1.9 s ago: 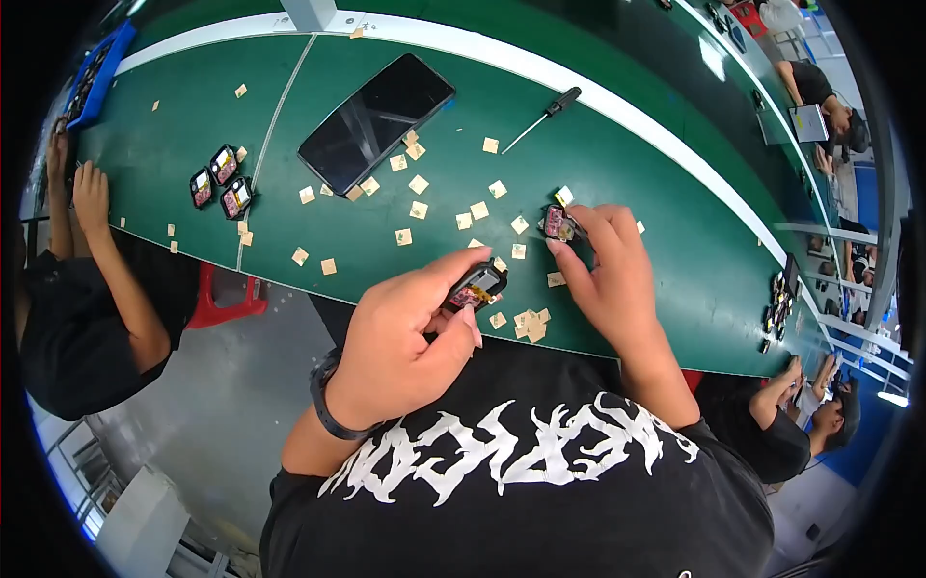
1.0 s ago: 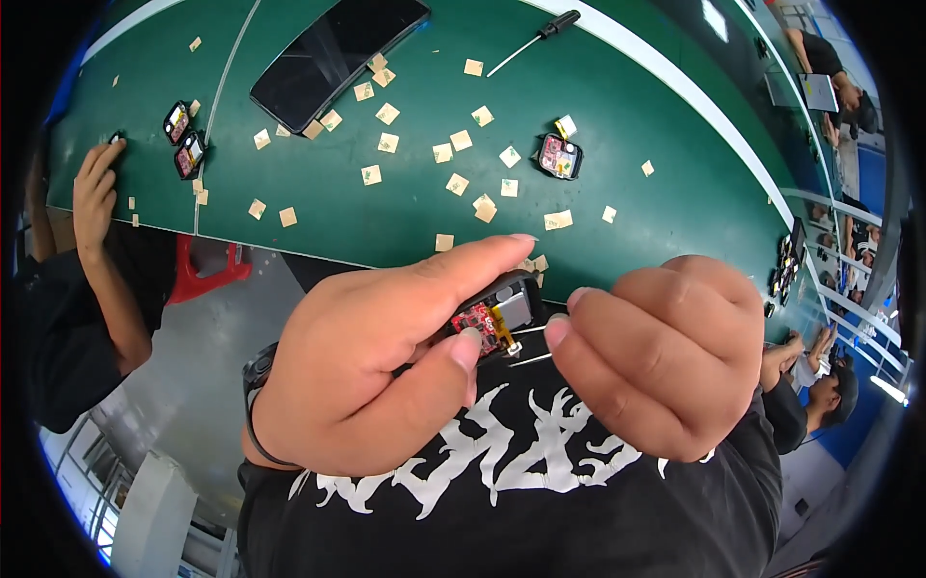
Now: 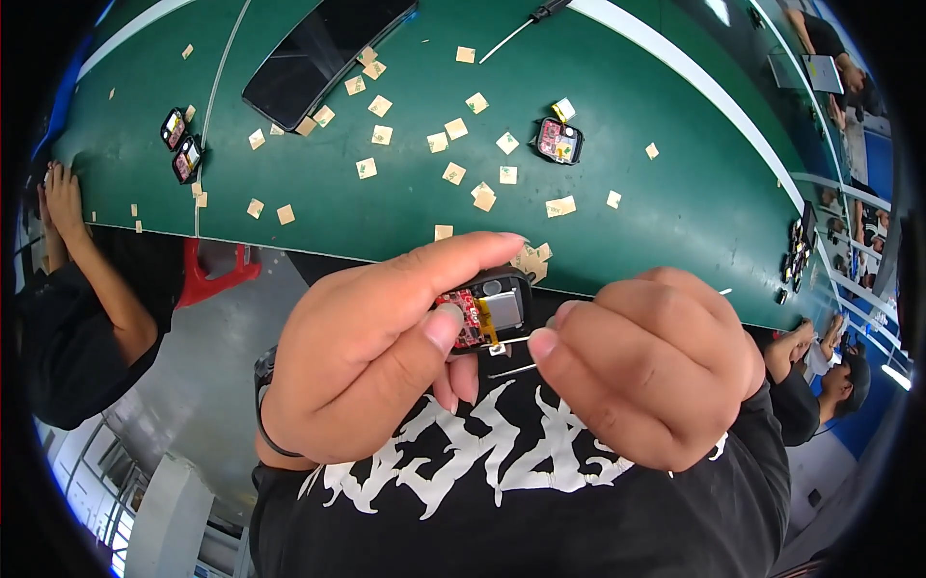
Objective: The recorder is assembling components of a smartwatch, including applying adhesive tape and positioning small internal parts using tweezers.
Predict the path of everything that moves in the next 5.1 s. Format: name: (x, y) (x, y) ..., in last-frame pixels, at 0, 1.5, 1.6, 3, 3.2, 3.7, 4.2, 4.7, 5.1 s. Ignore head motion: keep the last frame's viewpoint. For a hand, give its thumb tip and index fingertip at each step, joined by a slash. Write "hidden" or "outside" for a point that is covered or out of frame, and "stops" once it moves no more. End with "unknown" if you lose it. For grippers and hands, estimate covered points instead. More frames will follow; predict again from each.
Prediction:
black smartwatch case with red circuit board: (485, 311) (480, 317) (480, 317) (470, 318) (472, 319) (469, 315) stops
metal tweezers: (521, 354) (503, 358) (503, 358) (492, 356) (492, 353) (492, 353) (498, 349) (491, 351) (491, 349)
left hand: (448, 312)/(490, 246) (442, 328)/(484, 258) (440, 327)/(483, 258) (431, 317)/(481, 264) (437, 310)/(491, 265) (431, 315)/(479, 264) stops
right hand: (563, 352)/(557, 337) (554, 356)/(541, 336) (551, 356)/(540, 337) (548, 364)/(527, 337) (553, 367)/(528, 344) (552, 358)/(530, 331) (559, 358)/(540, 333) (550, 360)/(529, 332) (547, 358)/(529, 331)

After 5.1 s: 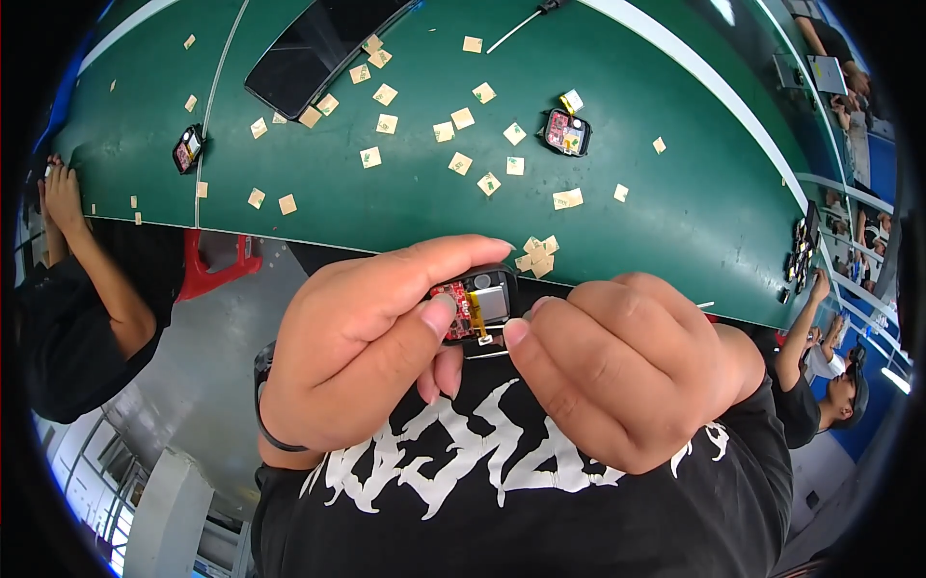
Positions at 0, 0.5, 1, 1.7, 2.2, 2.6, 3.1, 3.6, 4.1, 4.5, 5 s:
black smartwatch case with red circuit board: (473, 305) (473, 304) (474, 299) (470, 303) (472, 306) (467, 303) (471, 309) (476, 314) (477, 319) (485, 316) (448, 282)
metal tweezers: (498, 341) (496, 342) (496, 338) (493, 346) (494, 348) (491, 342) (489, 348) (493, 349) (490, 352) (493, 350) (538, 308)
left hand: (436, 301)/(487, 254) (437, 295)/(492, 251) (439, 292)/(493, 247) (434, 291)/(484, 256) (439, 292)/(491, 257) (432, 292)/(483, 257) (440, 301)/(487, 260) (444, 305)/(497, 266) (443, 314)/(500, 272) (448, 311)/(508, 267) (446, 295)/(473, 235)
right hand: (555, 352)/(539, 323) (554, 353)/(531, 320) (552, 346)/(534, 320) (546, 353)/(534, 332) (545, 355)/(535, 334) (548, 353)/(536, 332) (544, 361)/(528, 338) (544, 362)/(534, 341) (550, 369)/(543, 356) (552, 367)/(550, 357) (575, 312)/(576, 295)

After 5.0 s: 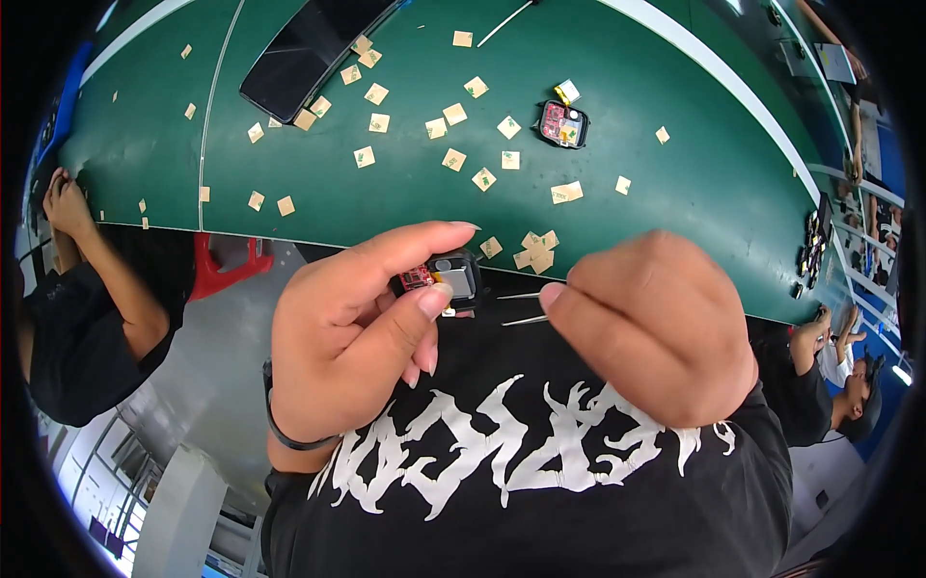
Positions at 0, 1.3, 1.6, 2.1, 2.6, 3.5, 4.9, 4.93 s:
black smartwatch case with red circuit board: (438, 282) (454, 324) (461, 327) (467, 330) (464, 328) (464, 324) (472, 318) (472, 318)
metal tweezers: (531, 308) (538, 357) (523, 364) (499, 370) (492, 370) (489, 370) (498, 361) (498, 361)
left hand: (436, 295)/(463, 234) (420, 354)/(459, 252) (426, 355)/(463, 256) (453, 355)/(473, 260) (449, 349)/(470, 259) (441, 349)/(473, 257) (423, 344)/(488, 260) (424, 344)/(488, 260)
right hand: (571, 312)/(568, 296) (564, 346)/(571, 339) (571, 345)/(567, 348) (555, 354)/(541, 347) (552, 358)/(527, 341) (543, 359)/(524, 345) (548, 359)/(542, 344) (548, 359)/(541, 344)

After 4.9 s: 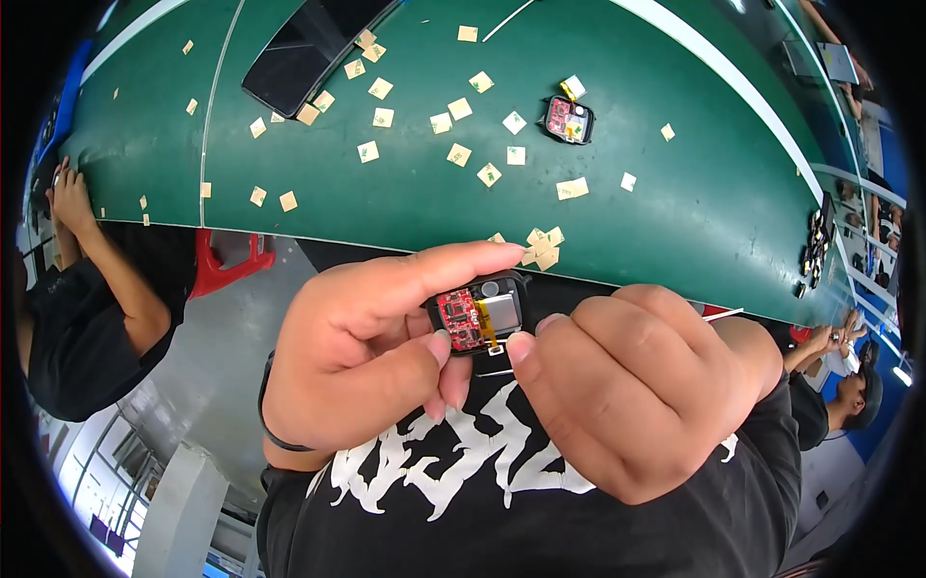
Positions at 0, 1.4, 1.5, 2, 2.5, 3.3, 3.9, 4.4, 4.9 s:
black smartwatch case with red circuit board: (477, 315) (451, 287) (440, 286) (463, 300) (461, 311) (465, 326) (470, 326) (478, 295) (471, 258)
metal tweezers: (503, 358) (506, 330) (519, 325) (602, 389) (586, 395) (489, 384) (482, 381) (489, 342) (479, 303)
left hand: (428, 342)/(493, 256) (442, 309)/(467, 243) (435, 305)/(458, 230) (430, 332)/(460, 216) (411, 337)/(457, 229) (417, 361)/(465, 248) (415, 359)/(468, 250) (432, 334)/(488, 237) (432, 305)/(482, 207)
right hand: (554, 357)/(548, 342) (556, 342)/(551, 324) (555, 328)/(552, 304) (501, 331)/(509, 295) (500, 343)/(503, 322) (536, 376)/(506, 363) (519, 344)/(503, 354) (545, 332)/(546, 332) (549, 325)/(541, 299)

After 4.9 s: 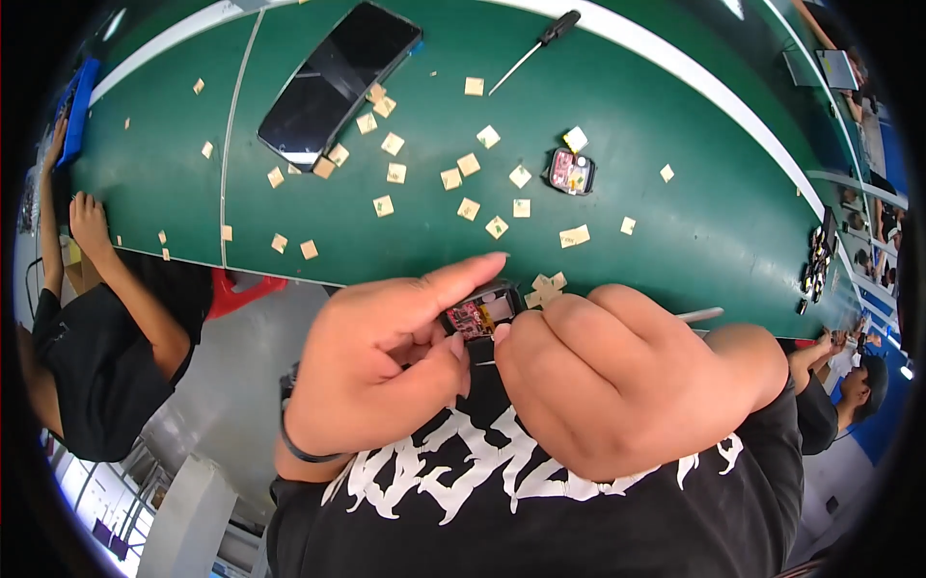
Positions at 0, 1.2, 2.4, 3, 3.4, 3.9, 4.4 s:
black smartwatch case with red circuit board: (482, 312) (492, 331) (529, 396) (452, 77) (474, 5) stops
black smartwatch case with red circuit board: (570, 172) (570, 172) (570, 172) (569, 174) (579, 190) (493, 232) (489, 231)
metal tweezers: (489, 351) (548, 389) (645, 445) (596, 193) (612, 219) (568, 239) (517, 244)
left hand: (448, 352)/(492, 266) (475, 357)/(509, 276) (469, 407)/(539, 324) (441, 84)/(436, 54) (502, 65)/(478, 17) (491, 242)/(494, 204) (489, 243)/(488, 218)
right hand: (549, 369)/(543, 348) (585, 379)/(587, 364) (541, 422)/(565, 362) (565, 212)/(588, 148) (568, 222)/(585, 166) (560, 248)/(552, 216) (527, 264)/(534, 258)

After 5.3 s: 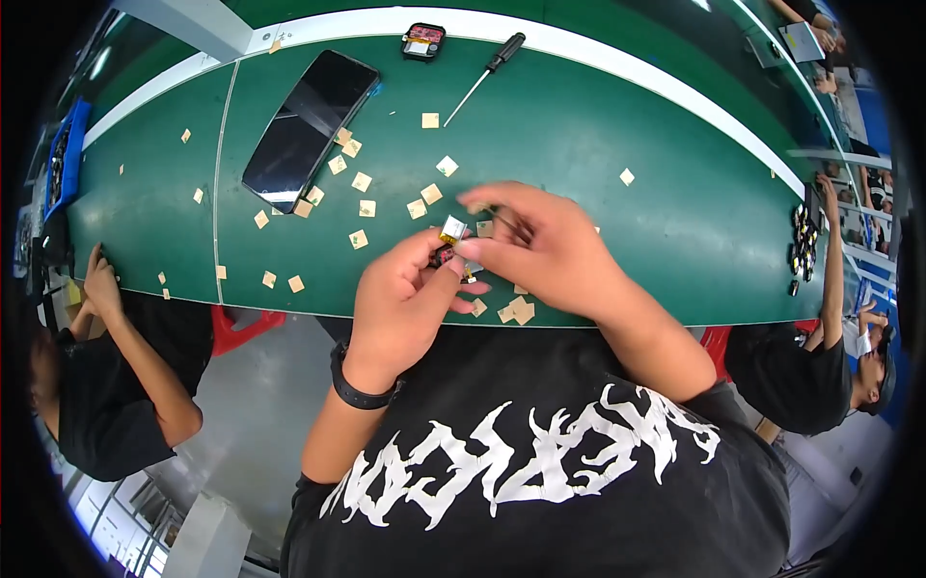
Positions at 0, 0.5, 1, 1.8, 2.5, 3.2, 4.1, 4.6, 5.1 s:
black smartwatch case with red circuit board: (453, 257) (459, 251) (453, 253) (451, 246) (448, 253) (465, 318) (448, 350) (449, 368) (452, 361)
metal tweezers: (512, 224) (528, 244) (520, 254) (512, 253) (502, 229) hidden hidden (574, 399) (599, 398)
small tan square of adhesive backing paper: (486, 228) (492, 222) hidden hidden hidden hidden (555, 344) (525, 398) hidden
left hand: (461, 258)/(472, 238) (462, 254)/(460, 230) (460, 255)/(455, 235) (458, 261)/(456, 232) (448, 266)/(452, 234) (454, 335)/(462, 279) (418, 350)/(449, 289) (422, 370)/(449, 301) (422, 363)/(454, 299)
right hand: (477, 244)/(475, 220) (493, 252)/(498, 250) (490, 261)/(486, 243) (481, 248)/(479, 251) (451, 260)/(478, 243) (489, 305)/(496, 293) (567, 339)/(554, 332) (563, 389)/(555, 398) (544, 423)/(602, 375)

